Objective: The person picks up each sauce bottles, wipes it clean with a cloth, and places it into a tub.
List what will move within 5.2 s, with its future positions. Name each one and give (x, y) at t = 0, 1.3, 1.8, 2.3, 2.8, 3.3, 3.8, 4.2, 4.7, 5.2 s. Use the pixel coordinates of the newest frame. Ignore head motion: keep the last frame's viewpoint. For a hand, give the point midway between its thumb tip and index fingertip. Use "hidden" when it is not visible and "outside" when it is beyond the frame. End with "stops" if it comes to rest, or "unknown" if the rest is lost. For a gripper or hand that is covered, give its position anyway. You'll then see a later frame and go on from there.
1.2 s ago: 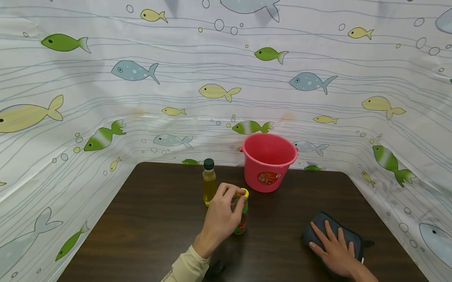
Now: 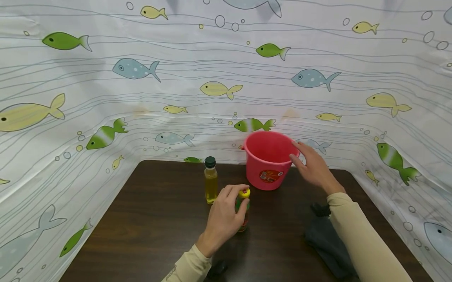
sauce bottle with yellow cap and green label: (243, 213) (242, 210) (243, 188) (244, 162) (248, 147) (257, 132) (262, 131) (261, 140) (259, 145) (259, 149)
left hand: (244, 196) (243, 193) (241, 169) (241, 138) (247, 122) (255, 108) (259, 109) (259, 123) (256, 137) (254, 145)
right hand: (287, 151) (280, 153) (282, 157) stops

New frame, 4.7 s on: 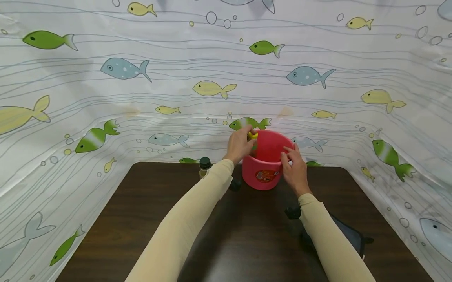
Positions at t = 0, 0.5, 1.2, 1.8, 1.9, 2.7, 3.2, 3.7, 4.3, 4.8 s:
yellow oil bottle with dark green cap: (204, 172) (204, 172) (204, 172) (204, 172) (204, 172) (204, 172) (204, 172) (204, 172) (204, 172) (207, 183)
left hand: (251, 136) (250, 145) (253, 144) (252, 136) (248, 137) (212, 161) (205, 191) (201, 193) (204, 166) (200, 166)
right hand: (277, 157) (277, 157) (277, 155) (277, 152) (277, 151) (254, 192) (254, 212) (251, 215) (230, 208) (217, 212)

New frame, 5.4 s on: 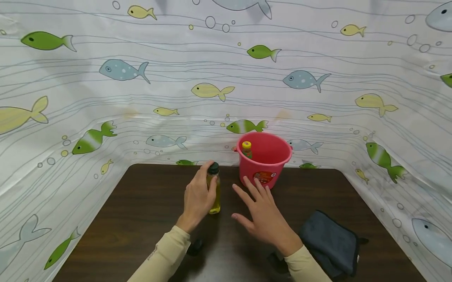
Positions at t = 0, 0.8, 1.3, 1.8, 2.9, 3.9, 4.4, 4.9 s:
yellow oil bottle with dark green cap: (215, 190) (241, 211) (240, 212) (239, 219) (238, 220) (237, 216) stops
dark gray cloth: (330, 243) (330, 243) (330, 243) (330, 243) (325, 236) (299, 215) (271, 212) (239, 211)
left hand: (210, 170) (237, 195) (237, 196) (244, 197) stops
right hand: (228, 203) (258, 222) (261, 220) (285, 217) (299, 234) (319, 200) (298, 196) (270, 196)

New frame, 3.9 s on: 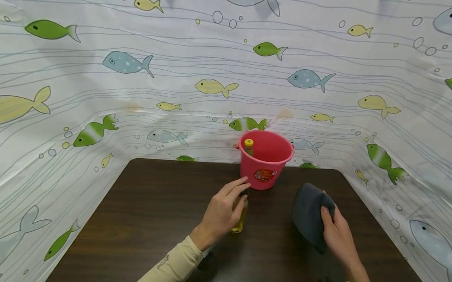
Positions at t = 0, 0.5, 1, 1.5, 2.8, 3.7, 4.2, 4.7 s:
dark gray cloth: (311, 215) (293, 212) (270, 211) (250, 215) (249, 214) (245, 224) (244, 227) (246, 228)
right hand: (320, 199) (300, 195) (272, 194) (247, 195) (242, 200) (240, 218) (240, 221) (242, 226)

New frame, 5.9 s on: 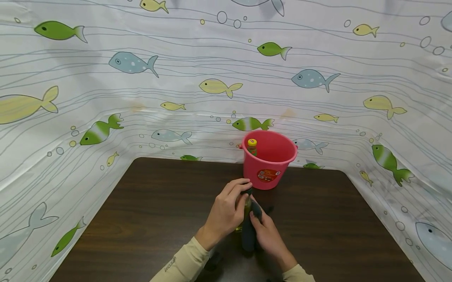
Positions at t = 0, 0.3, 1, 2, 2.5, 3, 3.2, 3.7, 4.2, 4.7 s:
yellow oil bottle with dark green cap: (246, 209) (246, 208) (247, 208) (247, 209) (246, 208) (246, 202) (246, 200) (246, 195) (247, 195) (247, 205)
dark gray cloth: (249, 227) (250, 224) (255, 209) (259, 215) (253, 216) (249, 215) (249, 216) (249, 215) (249, 216) (248, 221)
right hand: (245, 204) (246, 199) (252, 188) (257, 194) (255, 193) (250, 191) (248, 192) (246, 197) (247, 203) (247, 209)

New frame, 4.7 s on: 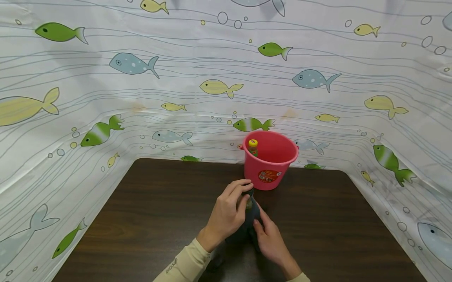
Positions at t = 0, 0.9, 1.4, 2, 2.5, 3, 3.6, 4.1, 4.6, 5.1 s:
dark gray cloth: (249, 222) (247, 227) (249, 225) (259, 206) (259, 204) (252, 205) (252, 207) (252, 211) (249, 225) (249, 229)
right hand: (248, 210) (246, 216) (248, 205) (263, 192) (263, 188) (252, 188) (249, 189) (248, 193) (246, 207) (245, 211)

